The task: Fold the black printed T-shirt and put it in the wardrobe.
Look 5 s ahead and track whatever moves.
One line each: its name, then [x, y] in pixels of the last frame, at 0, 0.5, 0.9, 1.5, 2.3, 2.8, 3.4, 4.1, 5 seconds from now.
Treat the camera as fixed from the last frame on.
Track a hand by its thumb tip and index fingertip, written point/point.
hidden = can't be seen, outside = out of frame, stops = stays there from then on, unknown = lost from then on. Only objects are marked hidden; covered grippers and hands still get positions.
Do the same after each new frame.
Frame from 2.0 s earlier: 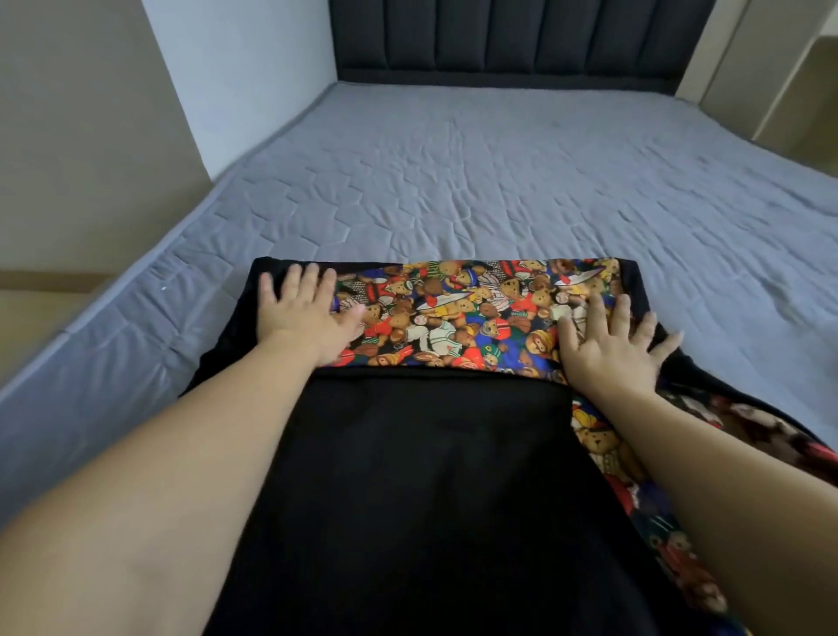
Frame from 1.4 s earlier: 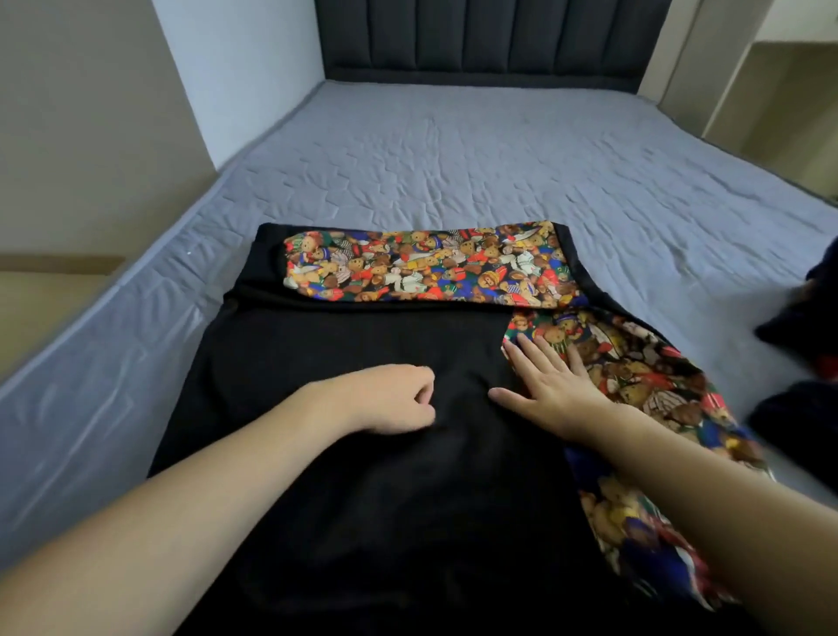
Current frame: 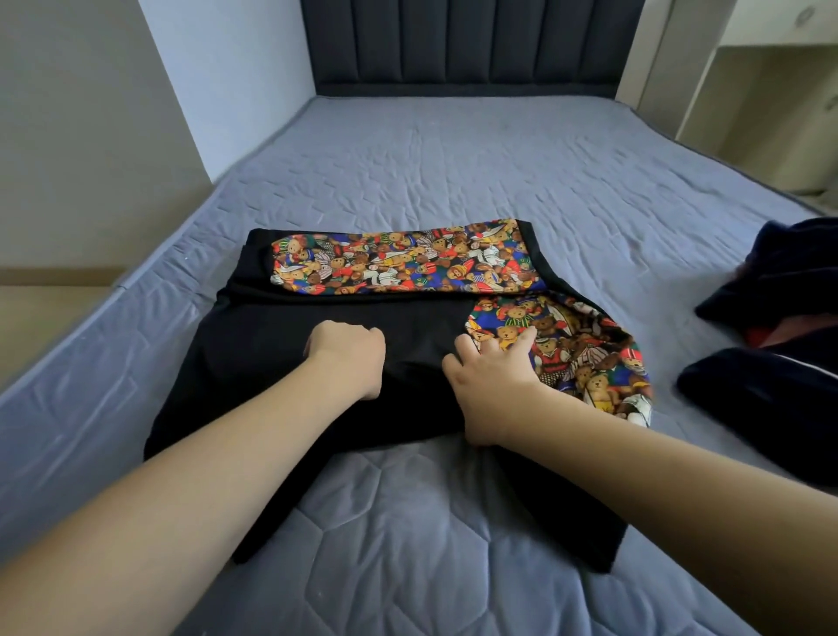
black printed T-shirt: [412, 354] [400, 335] [402, 305] [404, 271] [403, 299] [404, 295] [407, 294] [407, 294] [337, 317]
left hand: [361, 372]/[366, 346] [315, 342]/[313, 329] unknown
right hand: [466, 421]/[455, 357] [502, 323]/[511, 306] unknown

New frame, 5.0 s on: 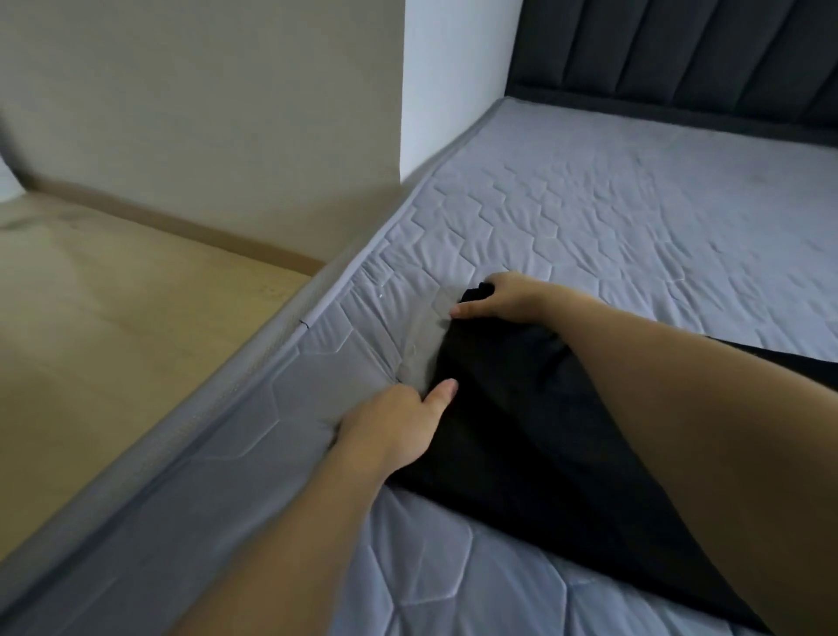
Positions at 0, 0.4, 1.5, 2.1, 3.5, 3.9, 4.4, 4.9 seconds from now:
black printed T-shirt: [583, 459] [582, 457] hidden outside [572, 500] [570, 493] [559, 497] [571, 487]
right hand: [446, 312]/[478, 303] [430, 299]/[462, 308] unknown

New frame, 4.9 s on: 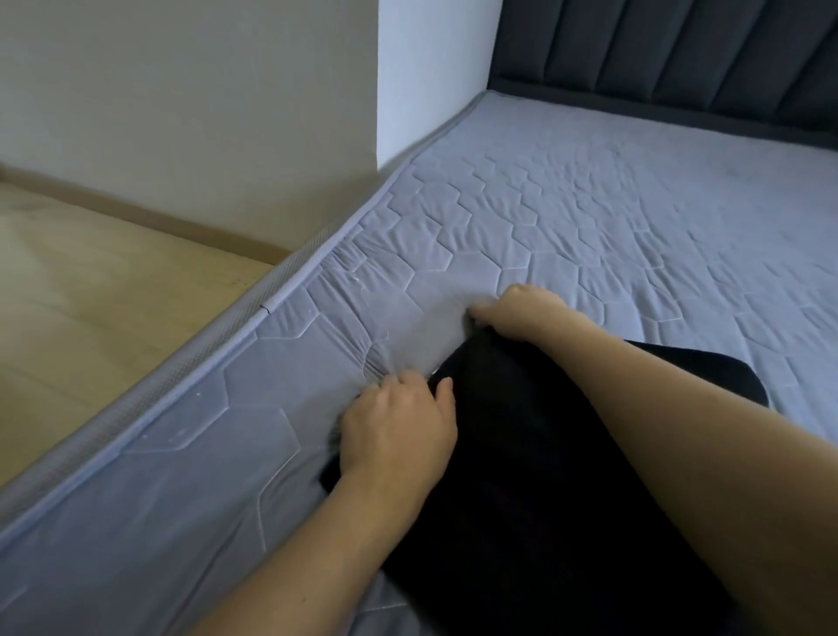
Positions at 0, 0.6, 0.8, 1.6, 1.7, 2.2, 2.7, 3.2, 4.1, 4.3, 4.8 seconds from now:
black printed T-shirt: [550, 479] [547, 483] [550, 486] [690, 322] hidden hidden hidden hidden hidden hidden hidden
left hand: [448, 376]/[416, 399] [450, 362]/[423, 392] [449, 359]/[425, 397] outside/[461, 118] unknown
right hand: [472, 308]/[500, 312] [493, 289]/[516, 328] [497, 282]/[526, 324] outside/[781, 15] unknown

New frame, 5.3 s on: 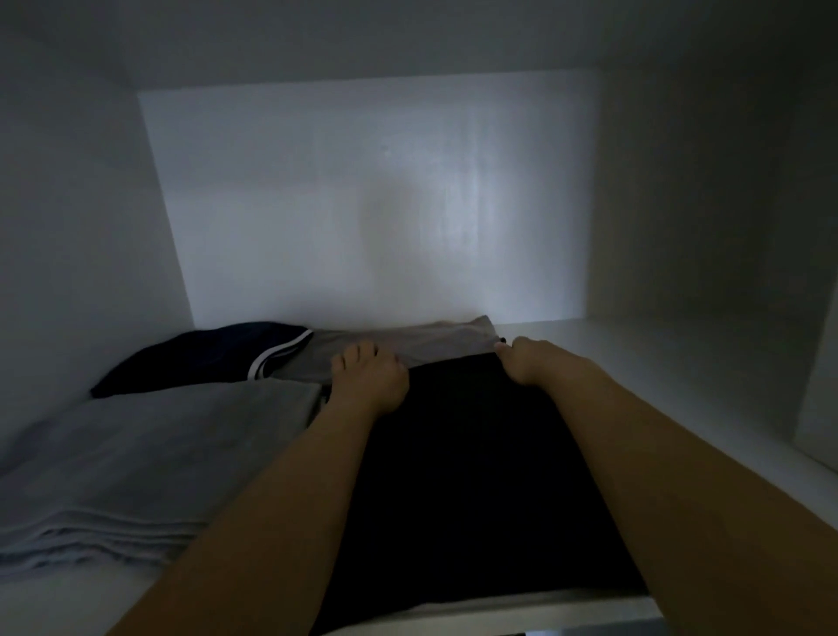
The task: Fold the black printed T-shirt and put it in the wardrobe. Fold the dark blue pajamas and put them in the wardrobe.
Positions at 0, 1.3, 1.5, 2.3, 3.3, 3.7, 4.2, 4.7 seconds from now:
black printed T-shirt: [471, 479] [531, 528] [531, 528] [531, 528] hidden hidden hidden hidden
left hand: [394, 363]/[379, 352] [478, 286]/[460, 272] [636, 331]/[603, 277] unknown
right hand: [499, 345]/[514, 343] [662, 298]/[691, 242] outside unknown

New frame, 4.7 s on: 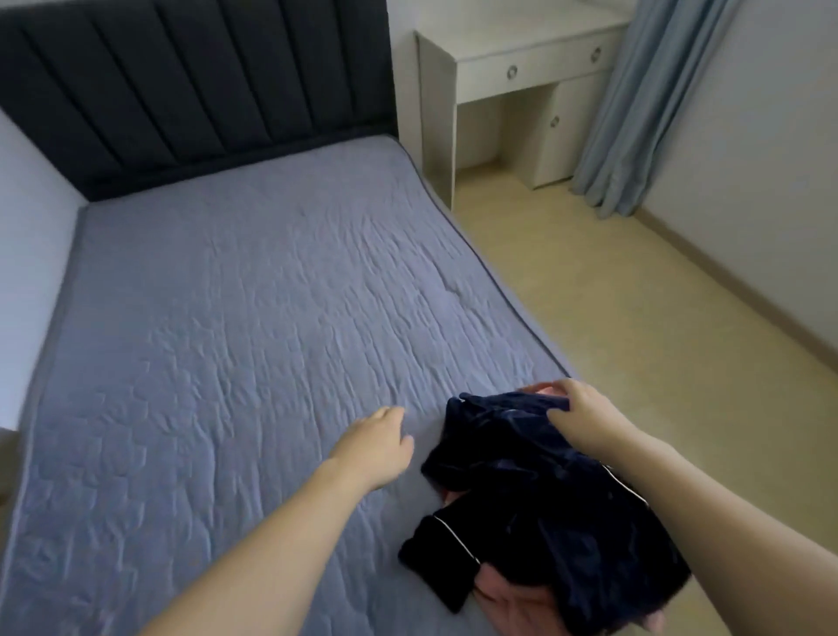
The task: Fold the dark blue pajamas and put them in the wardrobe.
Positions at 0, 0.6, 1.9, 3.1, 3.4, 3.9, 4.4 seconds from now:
dark blue pajama top: [550, 505] [536, 515] outside outside outside [235, 531] [278, 496]
left hand: [407, 432]/[399, 410] [507, 443]/[511, 430] unknown
right hand: [553, 416]/[545, 392] [561, 483]/[568, 471] outside outside outside [290, 454]/[281, 449] [307, 482]/[318, 453]

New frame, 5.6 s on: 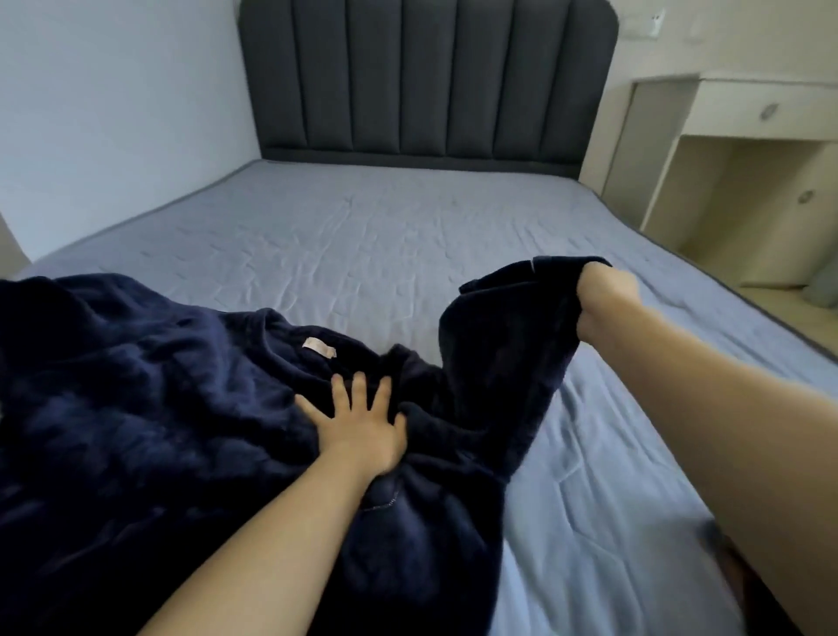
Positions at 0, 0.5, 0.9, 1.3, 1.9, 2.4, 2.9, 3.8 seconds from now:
dark blue pajama top: [262, 459] [362, 487] [441, 465] [364, 412] [457, 429] [473, 423] [514, 416] [326, 432]
left hand: [397, 407]/[381, 373] [648, 541]/[595, 447] [623, 535]/[597, 454] [564, 381]/[542, 378] [700, 444]/[681, 375] [745, 453]/[720, 408] [700, 396]/[661, 383] [554, 403]/[517, 361]
right hand: [588, 287]/[579, 278] outside outside [782, 451]/[790, 455] outside outside outside [721, 367]/[699, 348]

